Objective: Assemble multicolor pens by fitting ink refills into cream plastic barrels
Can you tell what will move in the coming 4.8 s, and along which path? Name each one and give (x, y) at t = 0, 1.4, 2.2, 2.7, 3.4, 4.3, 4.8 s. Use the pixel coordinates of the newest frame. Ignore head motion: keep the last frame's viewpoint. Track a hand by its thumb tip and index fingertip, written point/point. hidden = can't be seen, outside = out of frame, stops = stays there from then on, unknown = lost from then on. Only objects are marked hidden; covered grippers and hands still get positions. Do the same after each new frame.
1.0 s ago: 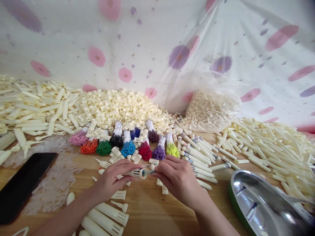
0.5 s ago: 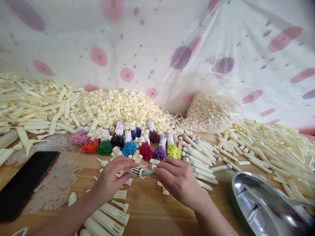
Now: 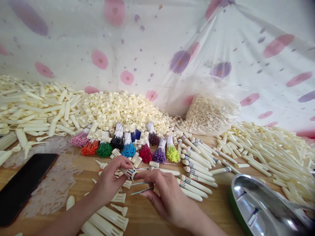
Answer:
cream pen barrel with colored refills: (125, 172) (122, 165) (125, 167) (131, 170) (133, 172) stops
teal metal tweezers: (142, 191) (143, 182) stops
yellow ink refill: hidden hidden (177, 161) (156, 176) (155, 175) (153, 175) hidden
left hand: (124, 171)/(128, 171) (120, 165)/(123, 162) (125, 167)/(129, 163) (128, 171)/(138, 160) (132, 174)/(142, 164) stops

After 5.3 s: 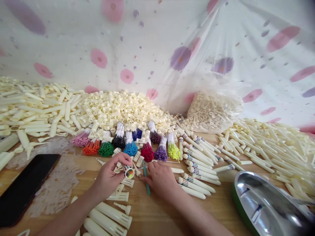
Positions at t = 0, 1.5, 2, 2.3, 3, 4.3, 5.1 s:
cream pen barrel with colored refills: (124, 170) (120, 162) (121, 164) (122, 165) (123, 165) (133, 174) (127, 169)
teal metal tweezers: (146, 179) (149, 160) (144, 169) (144, 170) (145, 171) (151, 174) (146, 176)
left hand: (128, 168)/(128, 167) (116, 160)/(119, 160) (117, 160)/(121, 161) (118, 161)/(122, 163) (118, 162)/(123, 164) (134, 177)/(143, 167) (131, 168)/(135, 166)
right hand: (145, 175)/(149, 171) (152, 163)/(150, 163) (142, 169)/(146, 173) (141, 169)/(146, 173) (140, 172)/(145, 174) (152, 174)/(158, 181) (145, 180)/(145, 176)

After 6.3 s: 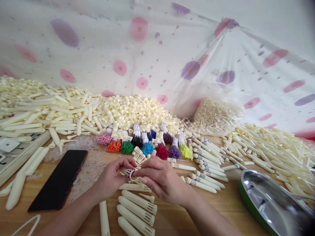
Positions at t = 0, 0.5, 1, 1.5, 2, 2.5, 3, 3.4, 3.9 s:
cream pen barrel with colored refills: (127, 172) (113, 168) (110, 162) (112, 163) (118, 167) (120, 167) (118, 166) (119, 164) (121, 165)
left hand: (133, 176)/(129, 171) (122, 174)/(117, 168) (114, 163)/(111, 160) (113, 165)/(113, 162) (116, 167)/(123, 162) (118, 167)/(125, 163) (119, 167)/(125, 162) stops
right hand: (141, 179)/(133, 176) (118, 179)/(119, 171) (132, 157)/(132, 157) (135, 162)/(134, 161) (142, 161)/(139, 163) (138, 165)/(132, 165) (135, 160)/(136, 162) (136, 154)/(139, 164) (135, 156)/(137, 167)

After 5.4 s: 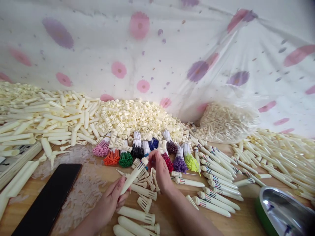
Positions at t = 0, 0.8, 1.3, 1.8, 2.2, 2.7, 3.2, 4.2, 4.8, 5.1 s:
cream pen barrel with colored refills: (131, 179) (133, 183) (131, 188) (137, 190) (132, 184) (133, 185) (133, 184) hidden hidden hidden
left hand: (126, 178)/(127, 191) (133, 181)/(134, 195) (133, 187)/(131, 202) (135, 187)/(135, 202) (130, 185)/(131, 198) (131, 188)/(128, 202) (129, 187)/(126, 204) (135, 194)/(135, 185) (131, 178)/(132, 166) (116, 218)/(125, 214)
right hand: (155, 152)/(148, 162) (140, 165)/(133, 165) (139, 165)/(131, 170) (151, 154)/(143, 171) (141, 163)/(130, 163) (150, 154)/(134, 163) (147, 154)/(137, 156) (189, 147)/(186, 137) (163, 160)/(168, 170) (149, 196)/(150, 194)

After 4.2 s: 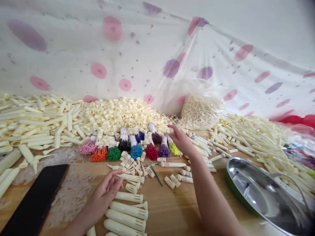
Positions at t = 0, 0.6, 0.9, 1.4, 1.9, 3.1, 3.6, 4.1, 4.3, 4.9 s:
cream slotted pen barrel: (91, 231) (91, 231) (91, 231) (105, 196) (102, 157) (83, 171) (83, 170) (85, 169) (86, 169) (107, 173)
pink ink refill: hidden hidden hidden hidden hidden hidden (83, 147) (93, 143) (97, 141) (120, 154)
left hand: (122, 180)/(123, 174) (118, 168)/(118, 158) (105, 202)/(114, 197) (106, 197)/(107, 198) (109, 156)/(109, 148) (83, 154)/(88, 152) (84, 154)/(87, 152) unknown
right hand: (169, 135)/(166, 127) (146, 148)/(152, 156) (136, 180)/(136, 178) (138, 178)/(134, 175) (123, 164)/(123, 163) (90, 148)/(90, 148) (87, 152)/(88, 153) (81, 162)/(78, 162) (106, 139)/(103, 138) (126, 148)/(128, 147)

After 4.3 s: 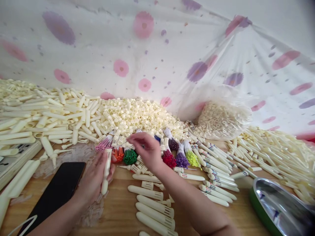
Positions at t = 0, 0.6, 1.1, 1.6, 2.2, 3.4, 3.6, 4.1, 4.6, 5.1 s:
cream slotted pen barrel: (106, 172) (129, 179) (128, 179) (127, 178) (130, 182) (133, 188) (133, 188) (133, 186) (118, 176) (112, 176)
pink ink refill: (122, 144) (144, 161) (137, 166) (137, 165) (137, 169) hidden hidden hidden hidden hidden
left hand: (111, 154)/(114, 157) (135, 185)/(139, 171) (134, 183)/(138, 168) (133, 181)/(137, 167) (136, 186)/(142, 171) (138, 196)/(146, 184) (139, 195)/(147, 186) (139, 191)/(145, 179) (124, 169)/(123, 164) (115, 162)/(114, 162)
right hand: (131, 142)/(128, 141) (150, 155)/(152, 153) (137, 166)/(136, 167) (138, 165)/(140, 170) (137, 168)/(141, 173) (142, 184)/(140, 185) (145, 186)/(141, 188) (141, 186)/(143, 185) (133, 153)/(129, 152) (113, 159)/(115, 159)

